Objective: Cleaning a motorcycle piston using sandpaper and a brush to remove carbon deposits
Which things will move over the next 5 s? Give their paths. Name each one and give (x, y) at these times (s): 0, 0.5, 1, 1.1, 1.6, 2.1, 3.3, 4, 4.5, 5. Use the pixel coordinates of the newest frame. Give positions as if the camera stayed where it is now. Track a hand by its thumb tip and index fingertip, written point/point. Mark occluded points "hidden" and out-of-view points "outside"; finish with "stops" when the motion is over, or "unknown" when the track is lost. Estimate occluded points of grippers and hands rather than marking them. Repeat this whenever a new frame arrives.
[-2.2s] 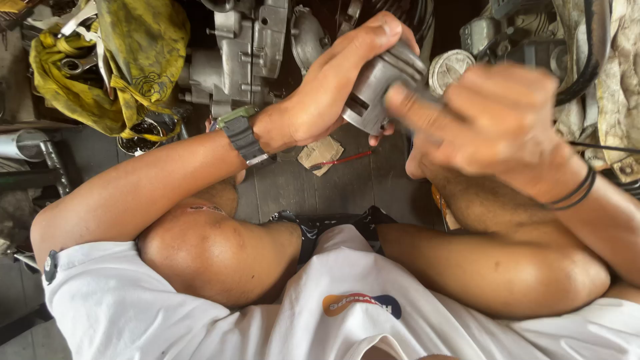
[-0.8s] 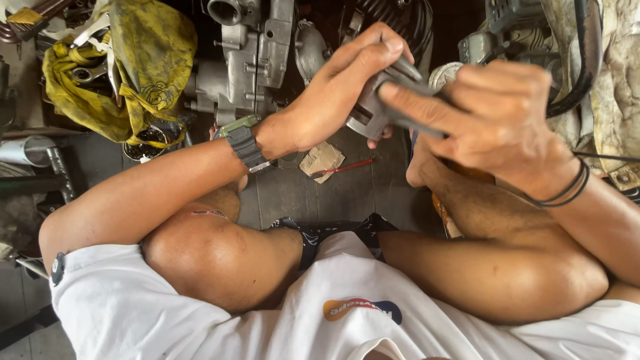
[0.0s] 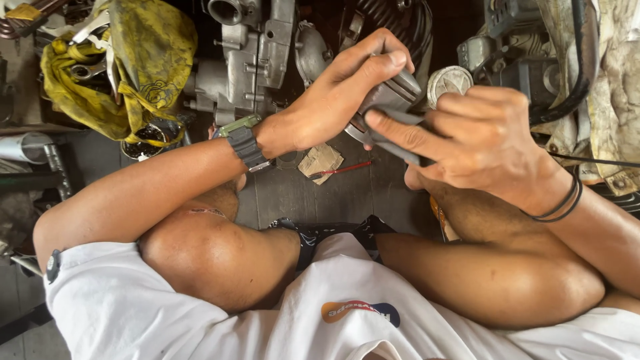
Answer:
folded gray sandpaper: (402, 138) (400, 137) (410, 126) (412, 122) (409, 131) (404, 140) (414, 117) (413, 132) (399, 140) (395, 144)
left hand: (394, 58)/(407, 74) (396, 64)/(406, 77) (395, 59)/(406, 74) (392, 59)/(402, 71) (389, 59)/(401, 71) (392, 56)/(405, 71) (384, 49)/(397, 62) (380, 39)/(406, 61) (378, 46)/(408, 68) (383, 50)/(411, 75)
right hand: (395, 150)/(371, 116) (391, 151)/(371, 116) (405, 142)/(380, 104) (408, 150)/(389, 97) (399, 121)/(378, 107) (395, 155)/(378, 112) (414, 117)/(389, 93) (401, 115)/(382, 101) (385, 156)/(368, 111) (393, 165)/(363, 119)

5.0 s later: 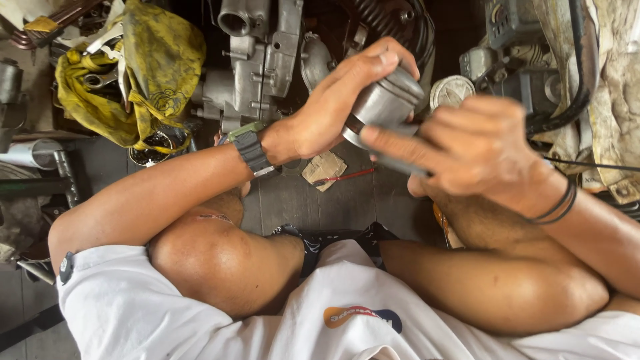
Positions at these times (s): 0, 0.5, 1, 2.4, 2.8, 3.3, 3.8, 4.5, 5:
silver metal piston: (383, 106) (383, 105) (381, 104) (375, 108) (375, 103) (378, 104) (380, 107) (393, 90) (393, 91)
folded gray sandpaper: (398, 150) (392, 147) (393, 150) (415, 141) (421, 125) (413, 133) (414, 129) (458, 104) (466, 97)
left hand: (387, 60)/(414, 83) (384, 61)/(411, 84) (382, 58)/(413, 80) (384, 58)/(413, 79) (383, 52)/(408, 73) (389, 56)/(409, 73) (392, 63)/(408, 72) (403, 111)/(414, 50) (408, 114)/(412, 52)
right hand: (396, 171)/(367, 126) (391, 169)/(365, 127) (396, 164)/(366, 130) (400, 127)/(381, 115) (409, 120)/(390, 105) (396, 126)/(379, 107) (407, 128)/(384, 108) (434, 100)/(425, 85) (435, 96)/(427, 85)

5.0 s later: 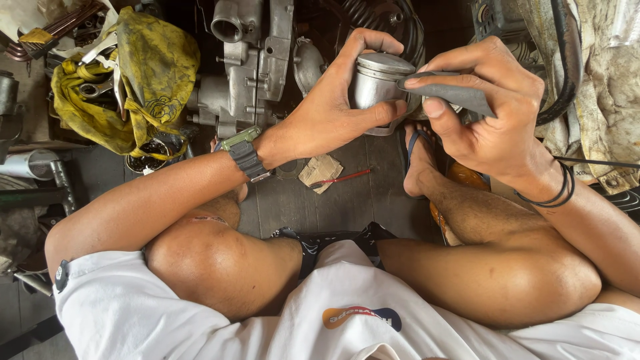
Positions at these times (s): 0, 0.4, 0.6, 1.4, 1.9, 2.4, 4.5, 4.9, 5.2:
silver metal piston: (380, 90) (378, 89) (376, 87) (366, 88) (372, 105) (361, 104) (357, 106) stops
folded gray sandpaper: (452, 94) (456, 78) (454, 75) (455, 75) (431, 84) (434, 84) (412, 82) (404, 80) (404, 83)
left hand: (396, 112)/(398, 52) (404, 102)/(396, 50) (402, 95)/(395, 52) (395, 86)/(389, 52) (391, 72)/(402, 75) (378, 74)/(384, 79) (377, 76)/(375, 85) stops
right hand: (421, 94)/(413, 83) (456, 78)/(418, 83) (451, 73)/(419, 81) (435, 89)/(420, 76) (422, 89)/(407, 79) (417, 102)/(410, 82) (507, 13)/(467, 3) (432, 56)/(465, 20) (398, 93)/(411, 22)

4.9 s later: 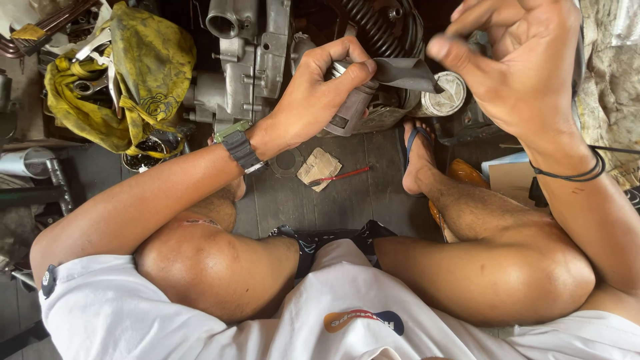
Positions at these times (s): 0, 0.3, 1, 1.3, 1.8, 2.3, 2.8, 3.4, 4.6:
silver metal piston: (349, 100) (352, 103) (348, 97) (349, 90) (355, 94) (355, 97) (356, 99) (368, 89) (367, 83)
folded gray sandpaper: (403, 74) (404, 77) (411, 82) (405, 91) (403, 102) (403, 103) (400, 111) (404, 107) (390, 93)
left hand: (369, 70)/(368, 79) (373, 73)/(371, 83) (350, 49)/(371, 64) (337, 42)/(367, 54) (348, 50)/(371, 60) (348, 50)/(368, 61) (351, 57)/(371, 65) (374, 117)/(387, 57) (378, 113)/(380, 48)
right hand: (431, 50)/(465, 13) (397, 87)/(410, 14) (397, 83)/(394, 65) (386, 88)/(385, 78) (383, 91)/(386, 90) (382, 91)/(385, 90) (385, 96)/(386, 98) (393, 97)/(390, 92) (393, 97)/(392, 89)

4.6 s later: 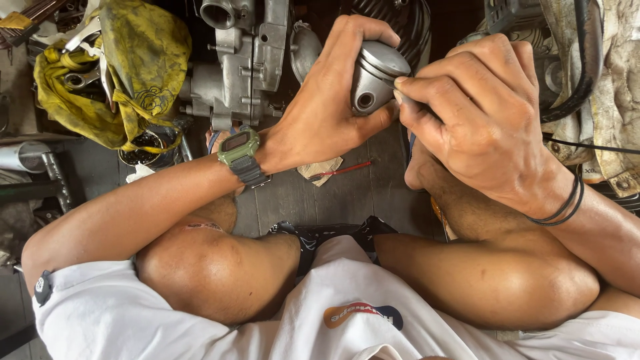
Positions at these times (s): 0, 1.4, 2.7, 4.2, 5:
silver metal piston: (377, 78) (385, 78) (387, 69) (382, 77) (387, 79)
folded gray sandpaper: (402, 89) (391, 88) (435, 86) (394, 83) (425, 77)
left hand: (387, 110)/(393, 41) (397, 116)/(401, 38) (398, 103)/(394, 21) (388, 114)/(384, 22) (389, 112)/(404, 13)
right hand: (405, 94)/(405, 86) (402, 94)/(400, 88) (425, 69)/(430, 78) (400, 92)/(403, 85) (408, 77)/(418, 68)

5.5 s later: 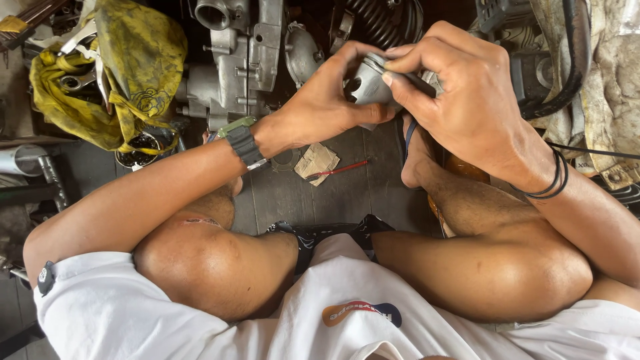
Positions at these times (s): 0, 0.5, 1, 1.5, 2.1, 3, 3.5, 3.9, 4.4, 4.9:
silver metal piston: (371, 85) (363, 62) (366, 64) (376, 73) (374, 64) (374, 63) (376, 67) (384, 70) (376, 62) (385, 70)
folded gray sandpaper: (415, 80) (417, 84) (396, 75) (379, 78) (406, 78) (410, 82) (407, 84) (374, 81) (403, 83) (378, 84)
left hand: (385, 117)/(384, 62) (376, 97)/(371, 26) (376, 101)/(376, 27) (384, 108)/(391, 28) (386, 103)/(384, 32) (391, 98)/(375, 13) (396, 106)/(388, 29) (391, 107)/(396, 30) (391, 102)/(381, 22) (392, 113)/(395, 28)
right hand: (395, 81)/(398, 70) (398, 81)/(405, 76) (402, 75)/(400, 72) (389, 81)/(388, 78) (407, 71)/(408, 71) (416, 71)/(415, 73) (404, 75)/(412, 74) (392, 85)/(385, 79) (411, 80)/(411, 82) (393, 91)/(388, 84)

